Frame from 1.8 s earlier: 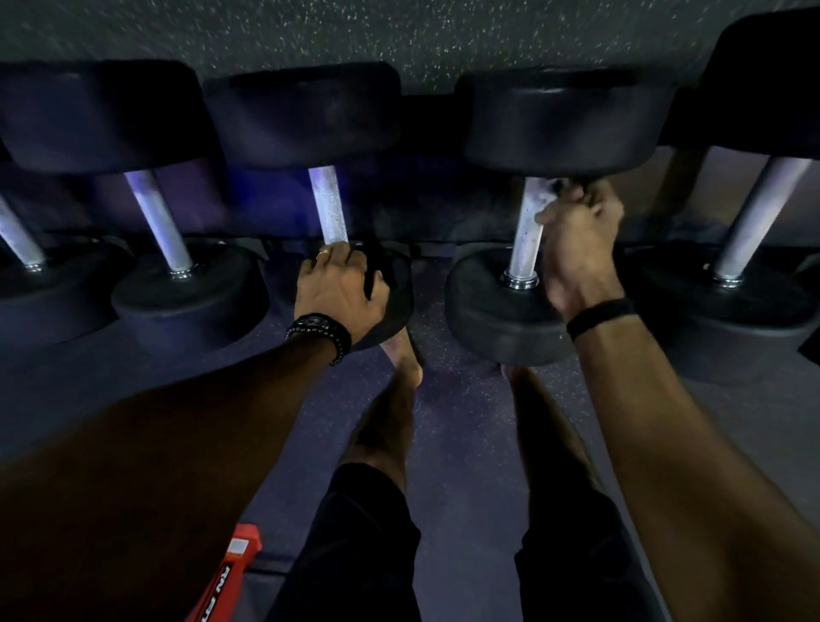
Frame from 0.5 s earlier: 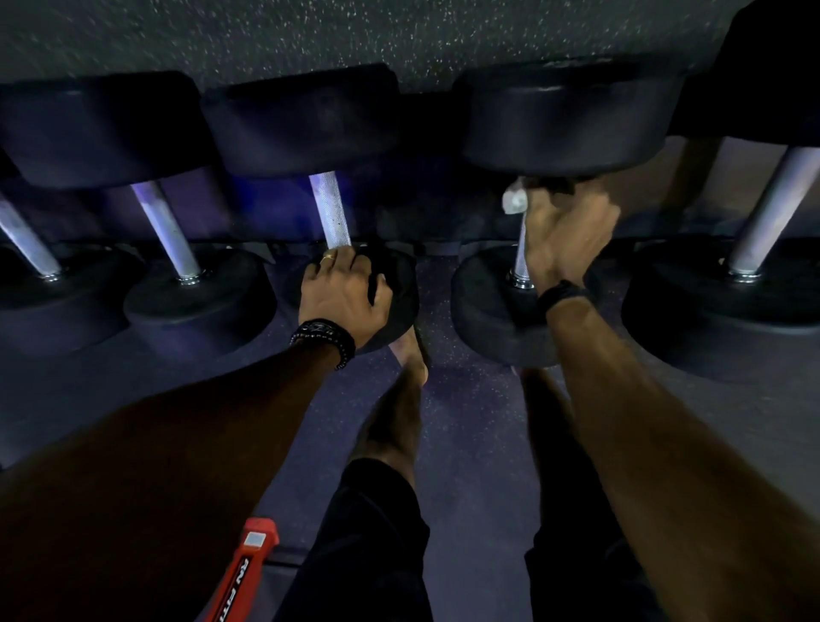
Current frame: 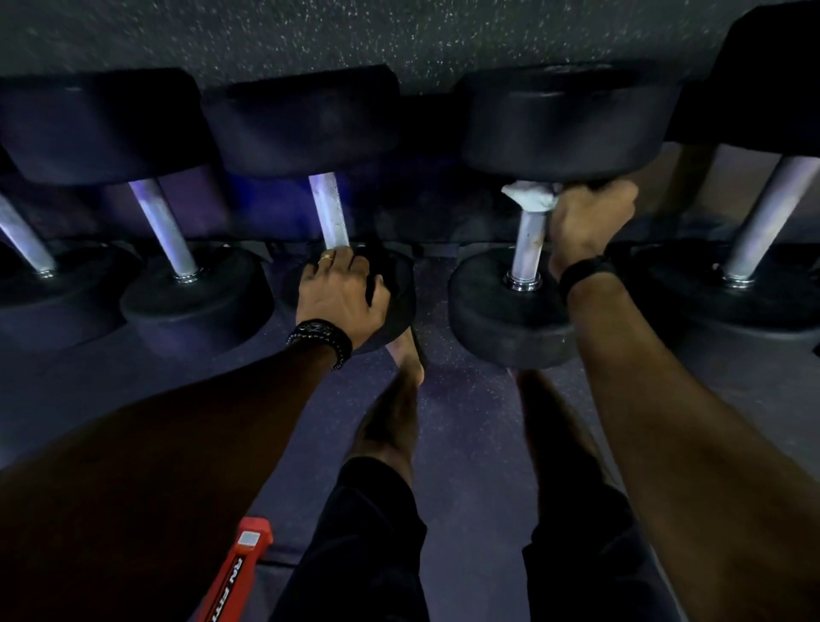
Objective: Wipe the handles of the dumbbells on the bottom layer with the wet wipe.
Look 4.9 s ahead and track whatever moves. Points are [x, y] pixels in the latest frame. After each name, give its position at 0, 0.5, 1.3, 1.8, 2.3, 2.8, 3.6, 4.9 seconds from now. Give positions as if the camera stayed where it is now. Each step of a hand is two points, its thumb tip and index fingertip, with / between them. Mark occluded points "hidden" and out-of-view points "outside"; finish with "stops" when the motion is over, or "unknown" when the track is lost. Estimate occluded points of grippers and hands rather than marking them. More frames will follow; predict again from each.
white wet wipe: [530, 195] [564, 234] [624, 306] [801, 286] hidden hidden [717, 262] hidden
left hand: [379, 283]/[354, 285] [379, 283]/[355, 286] [445, 295]/[426, 285] [568, 293]/[532, 274] [567, 294]/[548, 273] [606, 293]/[549, 270] [605, 303]/[548, 271] [606, 301]/[548, 275]
right hand: [576, 180]/[579, 189] [500, 174]/[528, 170] [625, 304]/[621, 315] [787, 290]/[797, 286] [761, 271]/[777, 273] [691, 260]/[739, 252] [698, 225]/[704, 249] [732, 251]/[745, 240]

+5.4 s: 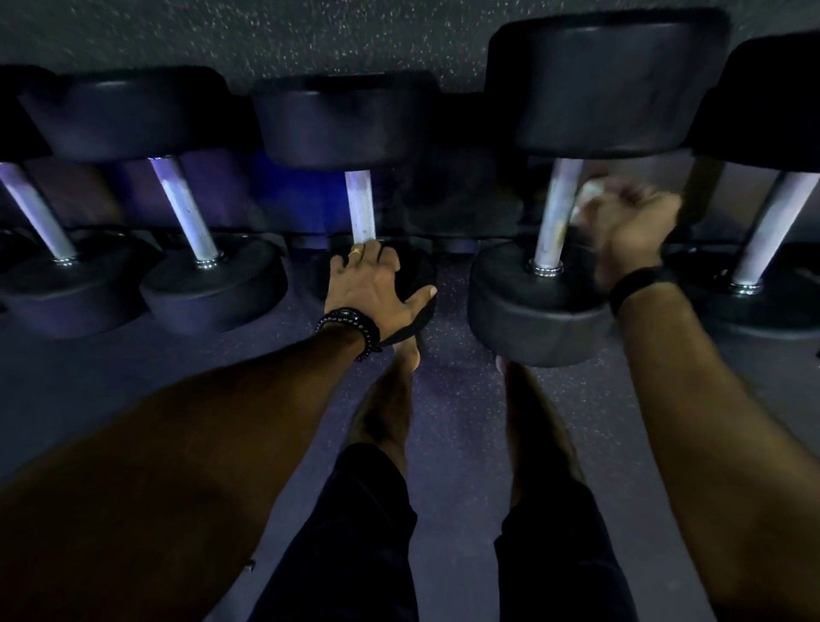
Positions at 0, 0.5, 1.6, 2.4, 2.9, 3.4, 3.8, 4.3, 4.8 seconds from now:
white wet wipe: [588, 195] [544, 213] [535, 246] [581, 177] [580, 172] [579, 168] [574, 185] [578, 172] [537, 164]
right hand: [589, 200]/[587, 193] [567, 211]/[576, 209] [522, 260]/[535, 241] [597, 171]/[592, 175] [576, 173]/[586, 173] [586, 173]/[587, 182] [589, 187]/[599, 183] [567, 205]/[587, 175] [526, 166]/[532, 160]

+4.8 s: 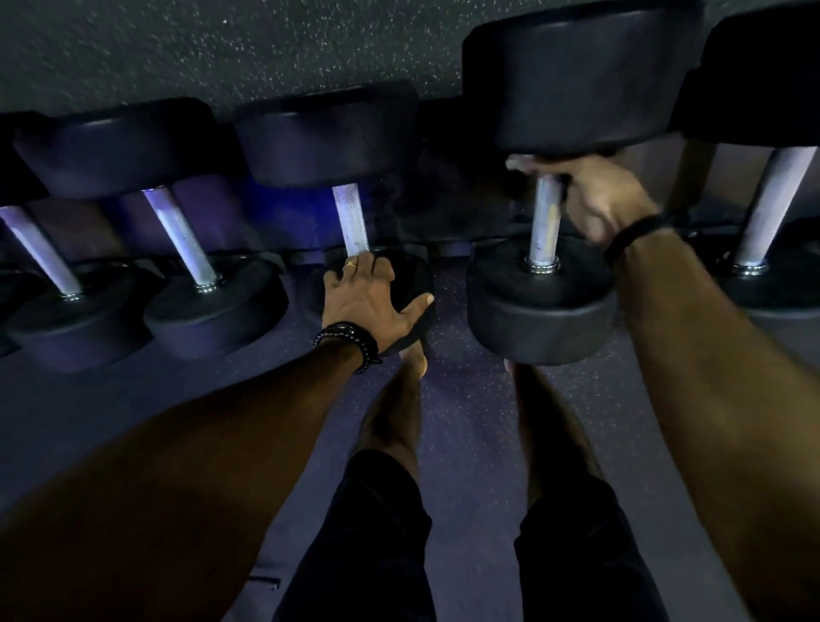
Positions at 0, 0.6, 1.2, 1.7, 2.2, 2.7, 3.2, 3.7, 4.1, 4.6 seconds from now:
white wet wipe: [520, 163] [541, 165] [549, 160] [583, 229] outside [773, 247] [777, 240] [779, 232] [782, 225] [757, 237]
left hand: [425, 294]/[384, 275] [425, 293]/[384, 275] [423, 295]/[384, 274] [427, 292]/[383, 280] [575, 326]/[575, 299] [625, 271]/[580, 250] [631, 267]/[568, 247] [632, 271]/[568, 256] stops
right hand: [509, 166]/[515, 158] [577, 161]/[568, 193] [526, 170]/[543, 155] [594, 225]/[597, 240] outside [781, 248]/[781, 239] [786, 244]/[780, 232] [750, 223]/[735, 231] [731, 229]/[735, 240] [704, 238]/[730, 235]

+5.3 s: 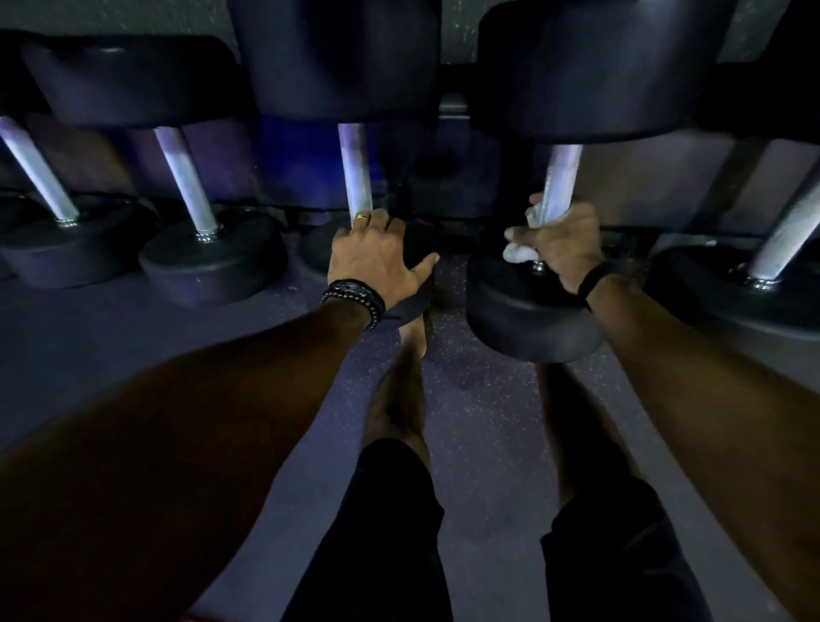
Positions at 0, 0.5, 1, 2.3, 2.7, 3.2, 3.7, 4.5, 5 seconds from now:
white wet wipe: [523, 246] [567, 254] [568, 213] [556, 201] [578, 231] [561, 214] [581, 185] [580, 158] [555, 162]
right hand: [511, 243]/[526, 222] [569, 247]/[573, 242] [571, 219]/[560, 231] [532, 208]/[563, 196] [570, 236]/[587, 233] [575, 191]/[571, 191] [578, 184]/[573, 181] [572, 172]/[575, 155] [550, 177]/[549, 160]

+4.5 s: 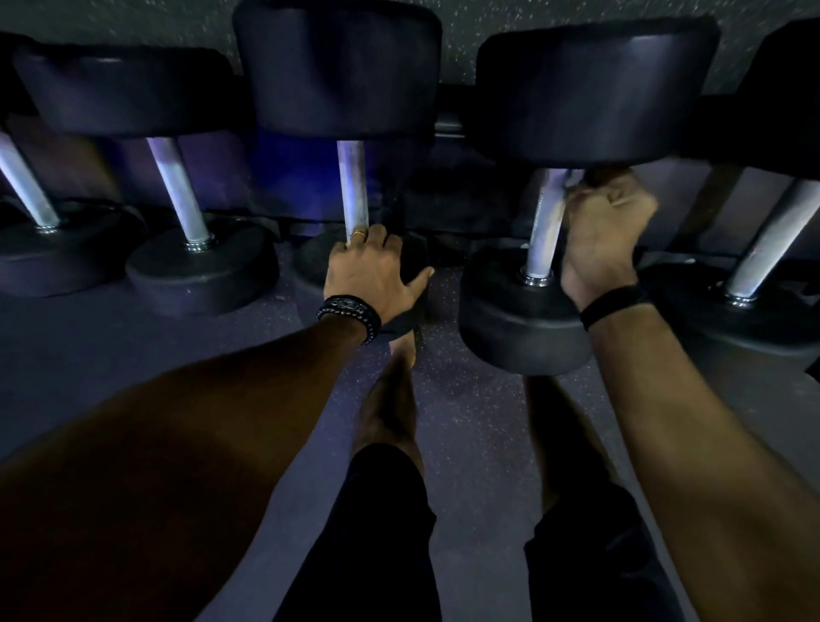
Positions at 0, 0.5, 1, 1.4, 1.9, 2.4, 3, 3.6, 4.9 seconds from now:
white wet wipe: [573, 178] [548, 182] [523, 185] [535, 185] [553, 195] [571, 205] [790, 277] [766, 284] [724, 290]
left hand: [425, 267]/[380, 250] [427, 269]/[382, 254] [422, 270]/[379, 261] [423, 271]/[379, 263] [422, 271]/[379, 263] [422, 273]/[379, 264] [618, 291]/[579, 287] [615, 289]/[566, 267] [609, 285]/[560, 273]
right hand: [564, 191]/[568, 176] [544, 195]/[543, 179] [510, 178]/[509, 181] [544, 176]/[547, 190] [575, 163]/[588, 154] [569, 208]/[559, 227] outside/[798, 275] [770, 277]/[750, 282] [719, 296]/[735, 277]

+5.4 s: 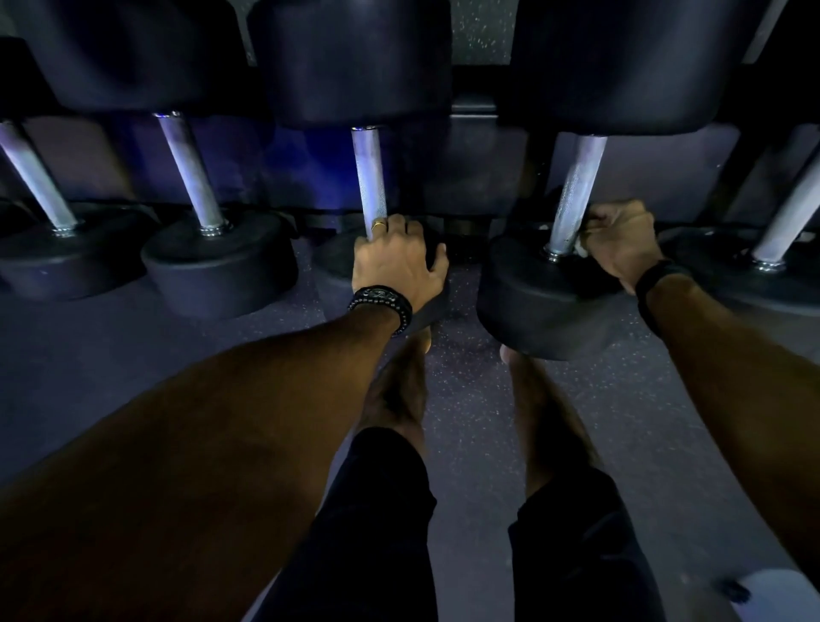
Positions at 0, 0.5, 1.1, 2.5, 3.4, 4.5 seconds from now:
white wet wipe: [583, 240] [556, 219] [608, 152] [555, 182] [555, 205] [599, 187]
right hand: [591, 243]/[580, 236] [580, 234]/[578, 228] [613, 165]/[624, 155] [553, 180]/[554, 166] [544, 213]/[581, 203] [609, 170]/[607, 178]

